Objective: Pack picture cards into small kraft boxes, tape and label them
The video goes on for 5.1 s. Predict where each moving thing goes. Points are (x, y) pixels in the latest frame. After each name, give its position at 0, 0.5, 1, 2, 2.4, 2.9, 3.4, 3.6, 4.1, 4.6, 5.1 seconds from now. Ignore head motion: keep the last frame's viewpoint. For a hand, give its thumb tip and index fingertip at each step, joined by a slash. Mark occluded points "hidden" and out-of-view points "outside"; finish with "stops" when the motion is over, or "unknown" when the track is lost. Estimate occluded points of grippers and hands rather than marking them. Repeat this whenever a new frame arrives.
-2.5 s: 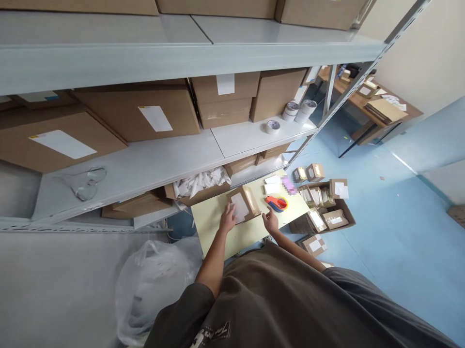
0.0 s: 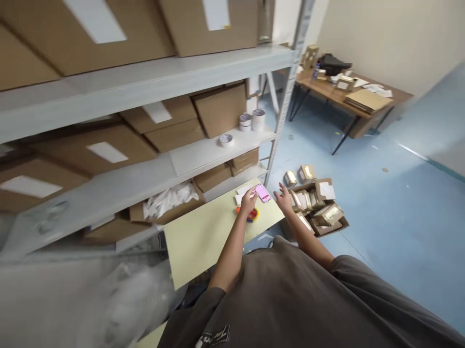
orange and blue tape dispenser: (249, 214) (243, 215) (248, 214) (242, 204) (229, 207) (220, 192) (206, 161) (203, 159) (202, 157) stops
left hand: (258, 193)/(257, 187) (217, 213)/(217, 208) (241, 226)/(243, 225) (223, 206)/(225, 201) (201, 206)/(205, 205) (186, 192)/(194, 190) (185, 187)/(166, 181) (184, 194)/(171, 187) (194, 199)/(188, 193) (202, 209)/(200, 202) (208, 214)/(208, 206)
right hand: (274, 192)/(278, 184) (239, 211)/(241, 199) (247, 223)/(245, 217) (239, 214)/(244, 208) (221, 221)/(225, 210) (215, 203)/(224, 197) (207, 168)/(206, 162) (205, 162)/(202, 157) (209, 164)/(204, 155) (228, 194)/(224, 187) (239, 204)/(237, 195)

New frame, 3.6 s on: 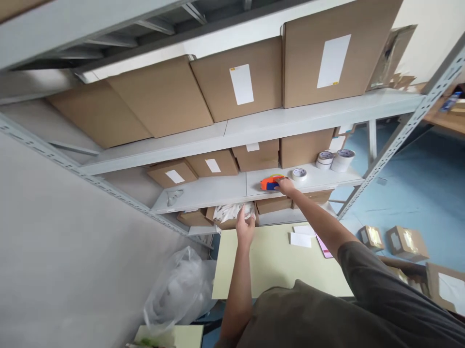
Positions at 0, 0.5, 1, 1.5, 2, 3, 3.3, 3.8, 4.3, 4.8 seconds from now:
white label sheets: (301, 240) (301, 240) (301, 240) (301, 240) (302, 237) (305, 228) (306, 232) stops
left hand: (252, 214)/(244, 204) (259, 222)/(255, 214) (261, 234)/(262, 225) (264, 240)/(266, 232) (296, 243)/(294, 235) (297, 233)/(292, 229) (270, 239)/(264, 233) (186, 331)/(178, 327) outside outside
right hand: (275, 188)/(273, 182) (278, 191)/(276, 181) (288, 228)/(287, 219) (297, 244)/(297, 233) (310, 247)/(313, 240) (310, 238)/(308, 233) (288, 226)/(285, 220) (215, 285)/(207, 277) outside outside

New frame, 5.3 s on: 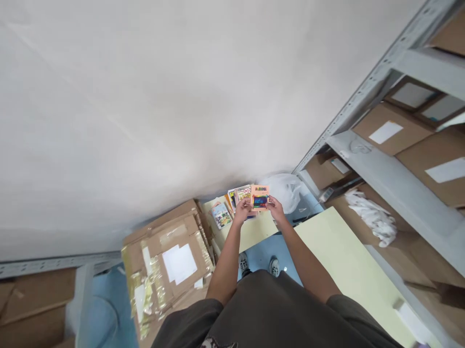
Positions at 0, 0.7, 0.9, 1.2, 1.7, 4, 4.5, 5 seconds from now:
orange picture card pack: (260, 198) (394, 255) (429, 282) (445, 281) (428, 261) (335, 210) stops
left hand: (254, 204)/(252, 201) (371, 254)/(370, 240) (399, 272)/(400, 258) (426, 279)/(429, 271) (414, 252)/(411, 243) (339, 214)/(344, 213) (416, 261)/(425, 258) (437, 271)/(444, 263)
right hand: (266, 203)/(266, 195) (400, 271)/(399, 261) (439, 300)/(434, 290) (444, 294)/(442, 285) (438, 275)/(437, 268) (353, 227)/(354, 224) (444, 297)/(452, 290) outside

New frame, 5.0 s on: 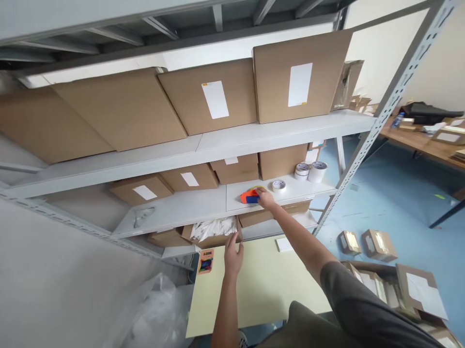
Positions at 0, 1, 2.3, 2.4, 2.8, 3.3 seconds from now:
orange and blue tape dispenser: (252, 196) (288, 258) (303, 281) stops
left hand: (240, 242)/(239, 232) (244, 265)/(247, 255) (171, 328)/(170, 317) (152, 345)/(151, 334) (157, 336)/(154, 332) (164, 329)/(168, 323)
right hand: (260, 199)/(253, 192) (289, 268)/(290, 264) (194, 300)/(188, 289) (176, 314)/(169, 304) (168, 313)/(165, 302) (180, 314)/(176, 305)

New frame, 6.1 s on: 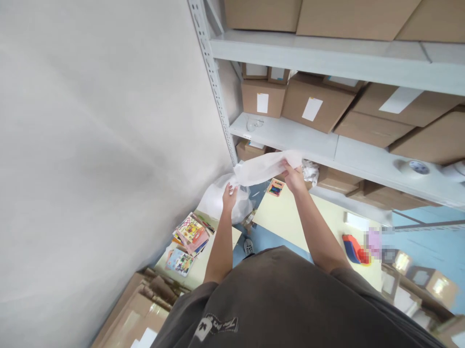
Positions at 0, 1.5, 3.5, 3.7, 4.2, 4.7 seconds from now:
orange picture card pack: (276, 188) (276, 188) (271, 208) (270, 208) (272, 208) (277, 206)
white foam wrapping sheet: (264, 167) (301, 222) stops
left hand: (235, 188)/(229, 183) (270, 207)/(268, 200) (263, 210)/(263, 207) (261, 208)/(260, 204) (267, 208)/(267, 209) (270, 212)/(276, 209)
right hand: (282, 161)/(282, 157) (334, 245)/(335, 246) (273, 211)/(274, 212) (274, 213)/(277, 210) (268, 209)/(269, 207) (279, 209)/(279, 207)

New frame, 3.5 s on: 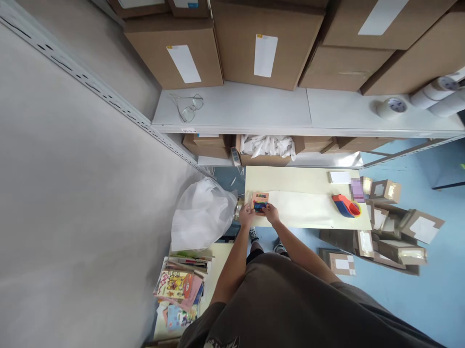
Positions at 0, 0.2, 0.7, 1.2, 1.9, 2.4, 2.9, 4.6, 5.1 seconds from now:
orange picture card pack: (260, 203) (258, 204) (261, 203) (266, 200) (277, 204) (267, 202) (283, 202) (300, 194) (276, 188)
white foam wrapping sheet: (292, 206) (292, 207) (293, 208) (295, 206) (298, 206) (287, 201) (293, 202) (300, 193) (275, 187)
left hand: (253, 210)/(251, 205) (249, 208)/(246, 203) (256, 206)/(256, 206) (261, 209)/(265, 203) (284, 215)/(286, 207) (261, 201)/(260, 199) (287, 209)/(289, 207) (304, 203)/(302, 202) unknown
right hand: (263, 206)/(264, 205) (265, 208)/(266, 202) (258, 208)/(257, 204) (270, 203)/(268, 200) (286, 205)/(282, 204) (277, 197)/(272, 196) (295, 207)/(292, 203) (311, 203)/(307, 199) (283, 193)/(280, 191)

